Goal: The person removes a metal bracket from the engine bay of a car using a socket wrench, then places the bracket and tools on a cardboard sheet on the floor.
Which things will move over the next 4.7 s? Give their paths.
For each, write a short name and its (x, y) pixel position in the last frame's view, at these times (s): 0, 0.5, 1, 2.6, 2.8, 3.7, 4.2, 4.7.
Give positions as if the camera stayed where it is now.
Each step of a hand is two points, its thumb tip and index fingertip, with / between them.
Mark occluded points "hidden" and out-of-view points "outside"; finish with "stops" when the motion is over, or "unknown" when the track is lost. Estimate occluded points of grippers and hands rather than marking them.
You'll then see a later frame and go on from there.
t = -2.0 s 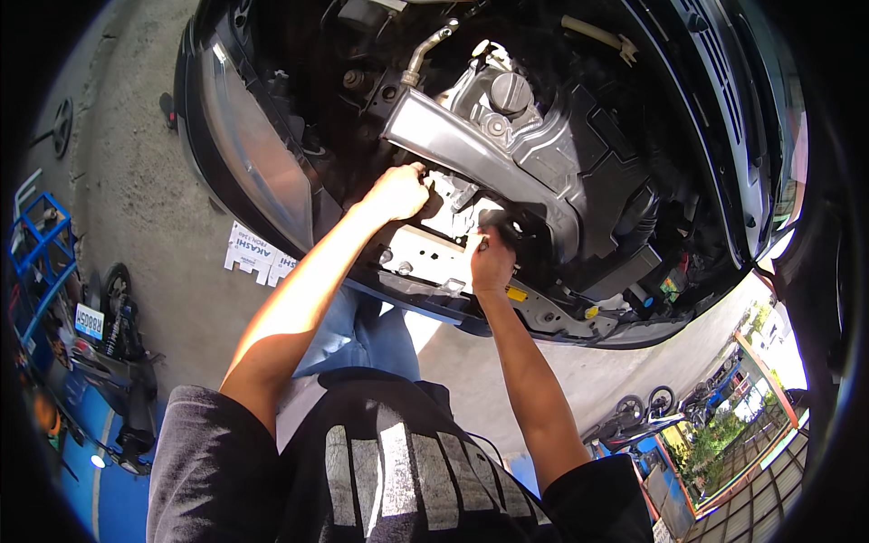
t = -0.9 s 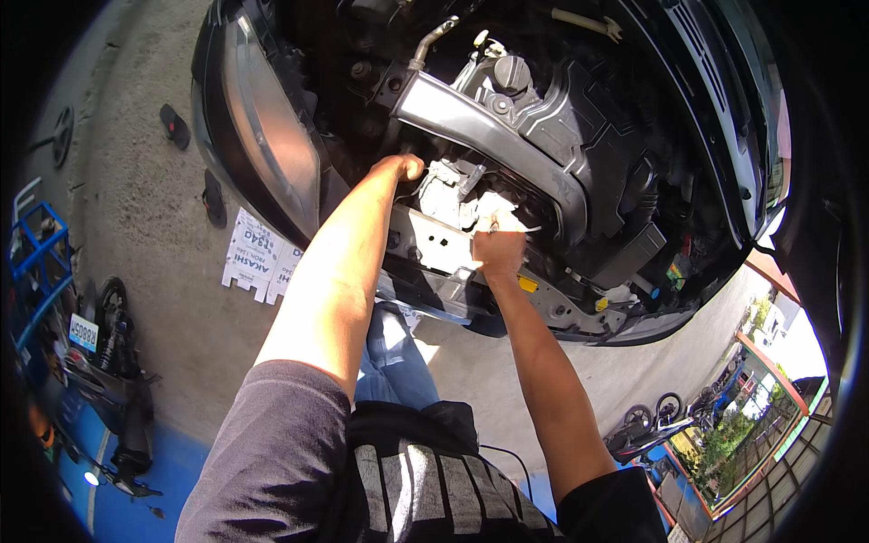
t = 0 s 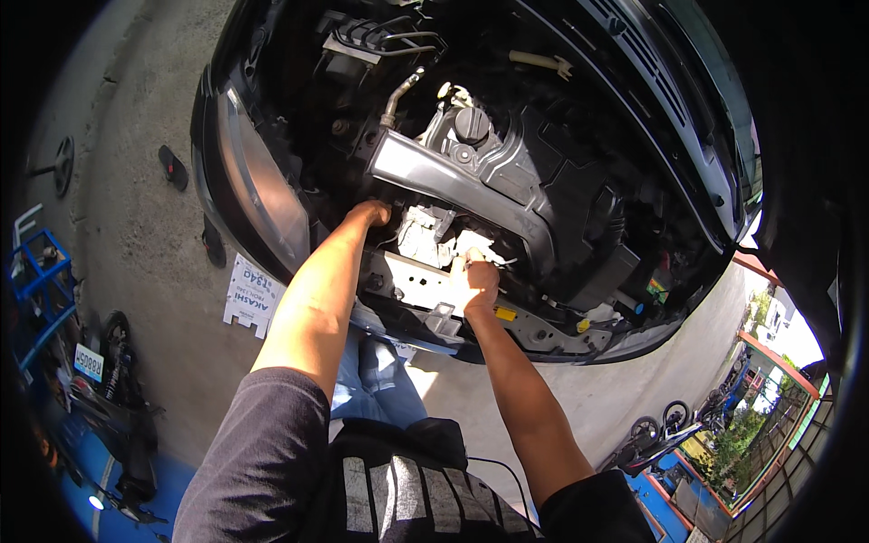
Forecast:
left hand: (400, 210)/(380, 222) (383, 210)/(372, 192) (367, 213)/(375, 190) (417, 239)/(410, 214) (433, 248)/(417, 214) (424, 228)/(424, 216) (408, 192)/(399, 210) (409, 200)/(412, 211)

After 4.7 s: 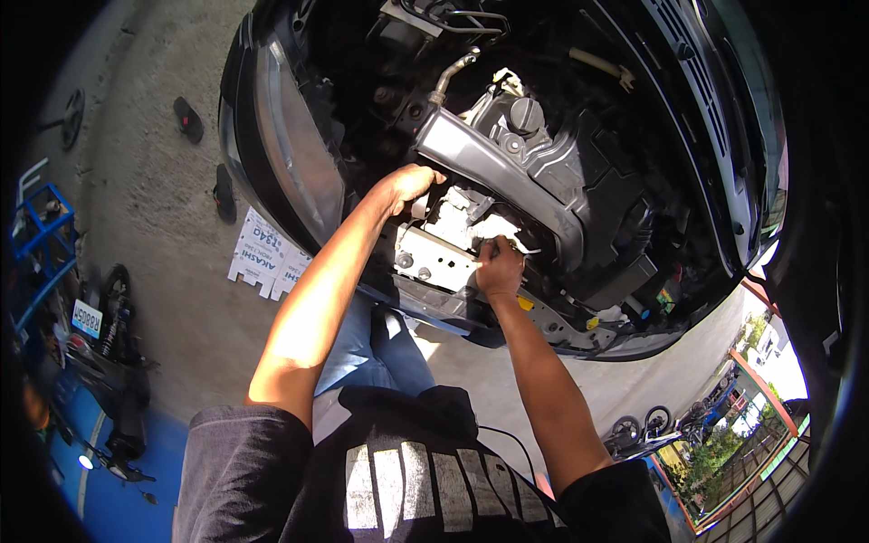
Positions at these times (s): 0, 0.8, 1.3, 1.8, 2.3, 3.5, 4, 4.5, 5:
chrome ratchet wrench: (494, 250) (495, 249) (502, 245) (503, 249) hidden (520, 302) stops
left hand: (442, 177)/(442, 188) (470, 206)/(430, 179) (466, 238)/(447, 202) (450, 224)/(425, 186) (362, 310)/(355, 295) (427, 181)/(411, 181) (422, 179)/(399, 182) (410, 151)/(410, 160) (397, 142)/(407, 142)
right hand: (487, 242)/(491, 244) (487, 241)/(489, 243) (492, 242)/(495, 244) (494, 240)/(497, 243) (483, 238)/(489, 236) (469, 272)/(497, 268) stops

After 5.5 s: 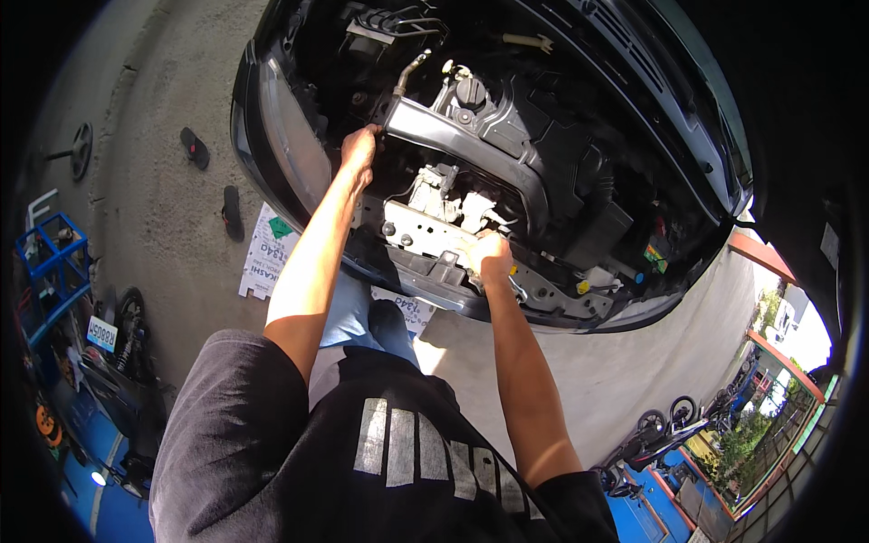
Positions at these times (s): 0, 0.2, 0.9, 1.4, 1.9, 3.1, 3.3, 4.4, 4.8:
chrome ratchet wrench: (505, 274) (505, 269) (508, 268) (508, 262) (502, 256) (501, 258) (500, 256) hidden hidden
left hand: (376, 126)/(383, 130) (378, 125)/(377, 133) (390, 109)/(392, 121) (391, 102)/(388, 119) (382, 120)/(387, 127) (374, 114)/(391, 126) (373, 115)/(391, 126) (435, 155)/(431, 157) (465, 162)/(460, 157)

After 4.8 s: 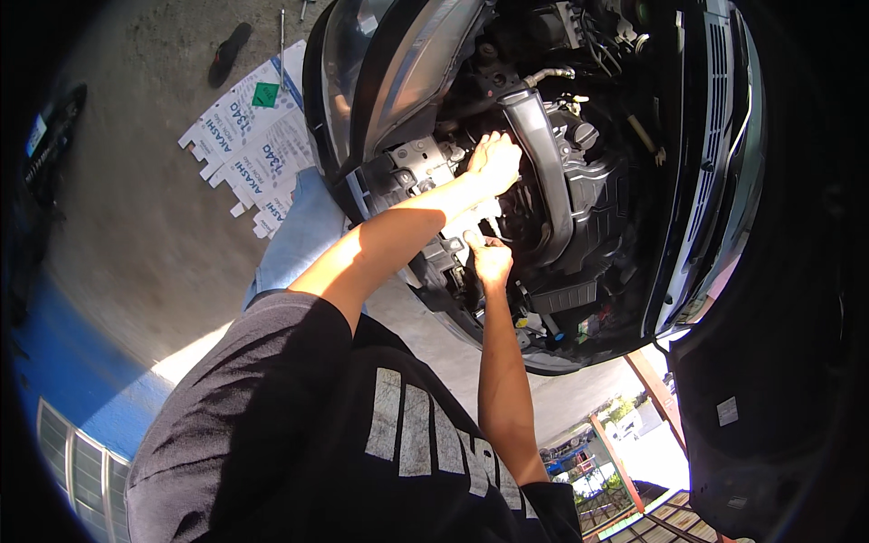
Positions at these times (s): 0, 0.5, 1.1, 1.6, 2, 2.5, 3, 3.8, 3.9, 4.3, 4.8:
left hand: (511, 168)/(509, 160) (511, 160)/(505, 158) (489, 161)/(486, 155) (483, 171)/(487, 145) (479, 158)/(472, 141) (477, 155)/(469, 139) (467, 161)/(493, 147) (482, 135)/(476, 133) (485, 136)/(480, 133) (486, 147)/(475, 143) (485, 134)/(492, 119)

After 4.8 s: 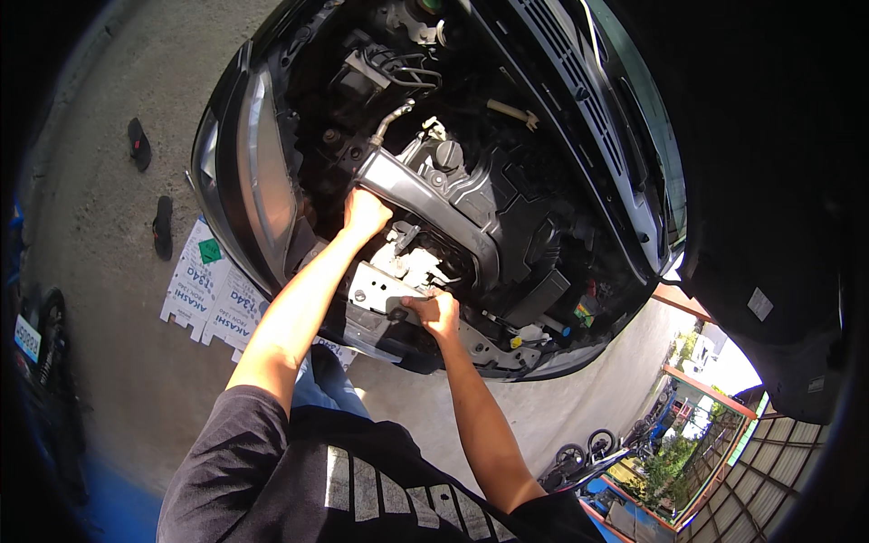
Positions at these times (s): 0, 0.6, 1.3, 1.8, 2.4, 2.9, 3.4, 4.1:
left hand: (382, 202)/(380, 184) (380, 198)/(379, 192) (371, 204)/(368, 189) (370, 189)/(365, 171) (382, 195)/(377, 179) (389, 198)/(386, 187) (389, 195)/(377, 186) (369, 183)/(354, 178)

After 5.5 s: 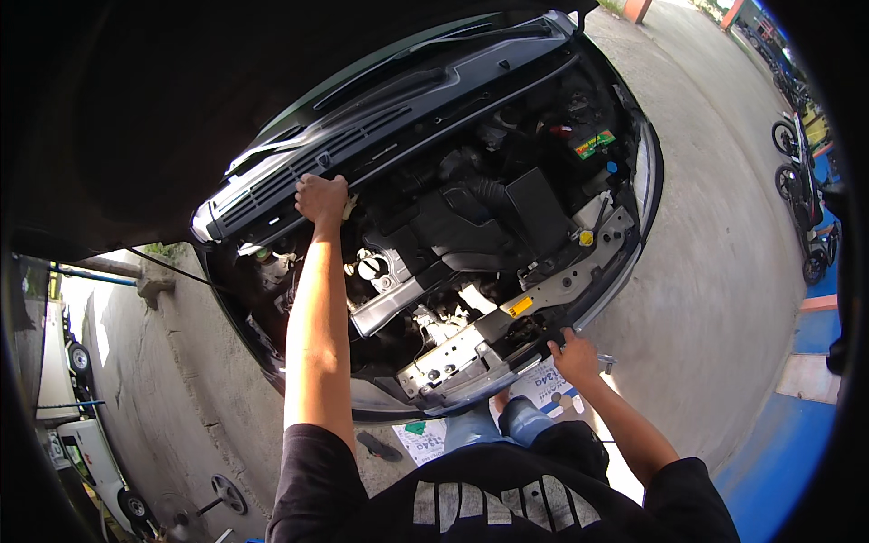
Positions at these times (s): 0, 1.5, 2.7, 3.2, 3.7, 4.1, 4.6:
chrome ratchet wrench: (587, 356) outside outside outside outside outside (410, 540)
metal socket: hidden hidden outside outside outside outside (297, 526)
left hand: (335, 178)/(309, 181) outside/(397, 533) outside outside outside outside (303, 539)/(309, 518)
right hand: (550, 345)/(565, 335) outside outside outside outside outside (391, 536)/(424, 539)

